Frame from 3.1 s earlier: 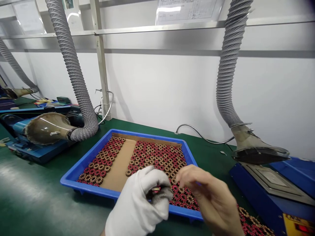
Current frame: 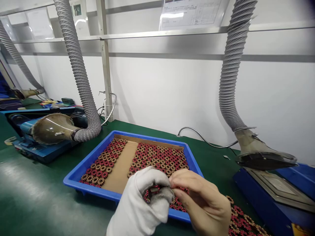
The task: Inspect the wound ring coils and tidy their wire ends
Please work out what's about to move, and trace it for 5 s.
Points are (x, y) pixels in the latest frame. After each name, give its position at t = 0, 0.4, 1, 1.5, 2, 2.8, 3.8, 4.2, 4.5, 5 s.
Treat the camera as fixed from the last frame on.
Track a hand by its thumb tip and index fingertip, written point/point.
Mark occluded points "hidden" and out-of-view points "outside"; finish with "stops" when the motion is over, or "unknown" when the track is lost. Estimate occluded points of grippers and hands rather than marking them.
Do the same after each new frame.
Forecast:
red and copper wound ring coil: (157, 189) (161, 199) (159, 190) (160, 198) (159, 189) (159, 189) (163, 202) (159, 192) (163, 193) (162, 194)
left hand: (158, 189)/(169, 196) (160, 190)/(168, 197) (160, 193)/(171, 197) (159, 191)/(168, 196) (162, 192)/(172, 197) (161, 195)/(170, 199) (161, 190)/(170, 195) (160, 193)/(172, 198) (165, 199)/(173, 203) (163, 195)/(174, 201)
right hand: (172, 187)/(171, 186) (175, 180)/(178, 199) (175, 189)/(170, 189) (185, 177)/(186, 204) (176, 190)/(170, 191) (174, 188)/(171, 188) (176, 184)/(178, 203) (176, 192)/(172, 183) (177, 198)/(175, 196) (209, 174)/(207, 180)

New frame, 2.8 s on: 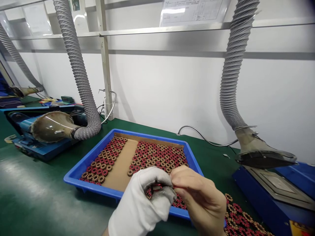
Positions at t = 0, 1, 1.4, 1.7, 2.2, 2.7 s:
red and copper wound ring coil: (159, 187) (163, 200) (160, 191) (163, 192) (162, 192) (165, 186)
left hand: (162, 193)/(171, 197) (162, 188)/(170, 193) (161, 191)/(172, 196) (165, 197)/(174, 202) (163, 193)/(175, 200) (173, 193)/(178, 184)
right hand: (174, 187)/(171, 186) (177, 182)/(179, 201) (176, 190)/(172, 182) (177, 196)/(176, 195) (210, 172)/(209, 179) outside

